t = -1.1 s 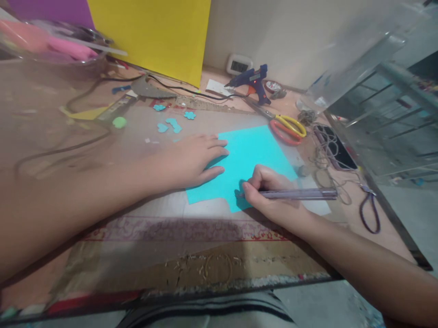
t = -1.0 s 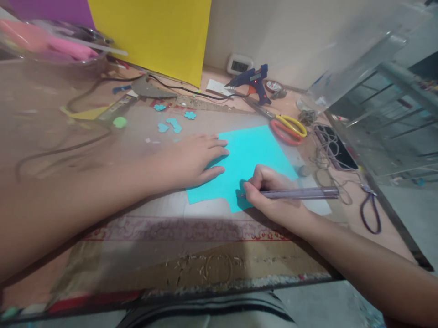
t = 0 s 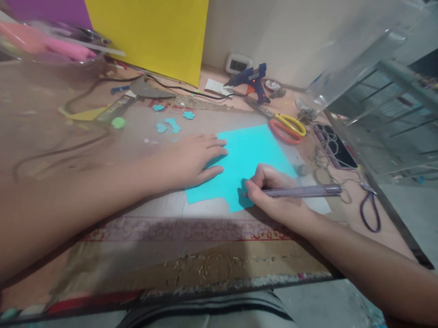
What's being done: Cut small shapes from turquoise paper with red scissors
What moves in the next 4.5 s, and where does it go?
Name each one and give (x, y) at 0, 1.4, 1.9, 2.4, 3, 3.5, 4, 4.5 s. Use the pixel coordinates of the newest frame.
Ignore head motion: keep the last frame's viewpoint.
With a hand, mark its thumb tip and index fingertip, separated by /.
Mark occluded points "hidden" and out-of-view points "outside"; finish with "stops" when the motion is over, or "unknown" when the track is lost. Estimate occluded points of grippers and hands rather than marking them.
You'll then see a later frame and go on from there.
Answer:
right hand: (245, 184)/(261, 193) (237, 189)/(255, 196) (243, 188)/(261, 197) (240, 192)/(258, 199) (242, 194)/(259, 200) (247, 186)/(265, 196) (246, 188)/(264, 196) (246, 191)/(265, 198)

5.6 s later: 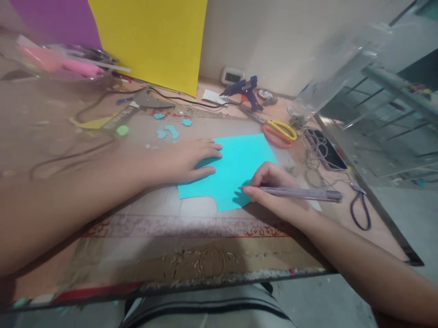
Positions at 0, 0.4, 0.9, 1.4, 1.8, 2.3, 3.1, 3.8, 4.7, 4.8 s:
purple pen: (290, 192) (284, 188) (286, 188) (286, 189) (281, 189) (284, 186) stops

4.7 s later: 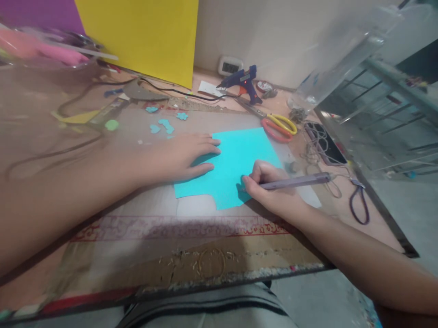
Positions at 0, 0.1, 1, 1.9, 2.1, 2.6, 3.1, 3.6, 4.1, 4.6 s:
right hand: (244, 178)/(259, 187) (245, 178)/(260, 186) (246, 181)/(262, 189) (245, 182)/(262, 191) (244, 181)/(262, 190) (242, 179)/(258, 188) (238, 180)/(254, 188) (243, 180)/(260, 190) (241, 183)/(257, 191) (240, 187)/(257, 194)

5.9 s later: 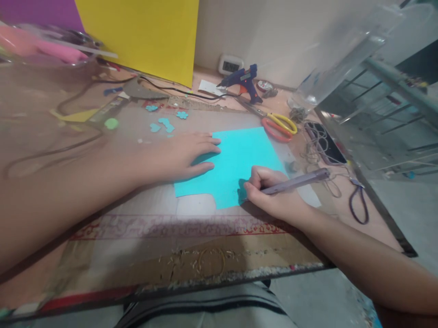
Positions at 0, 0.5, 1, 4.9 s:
purple pen: (286, 185) (299, 175) (290, 163) (218, 170)
left hand: (213, 166)/(218, 154) (213, 166)/(218, 154) (212, 161)/(202, 132) unknown
right hand: (245, 186)/(262, 193) (251, 165)/(265, 174) (269, 150)/(271, 147) unknown

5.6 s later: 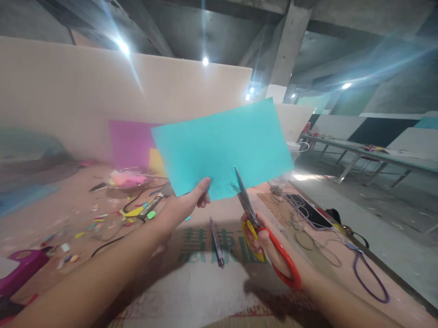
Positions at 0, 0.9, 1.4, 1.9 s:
turquoise paper sheet: (222, 150) (228, 155) (230, 152) (235, 159)
left hand: (212, 177)/(205, 204) (201, 166)/(196, 190) (199, 164)/(192, 184) (188, 163)/(178, 184)

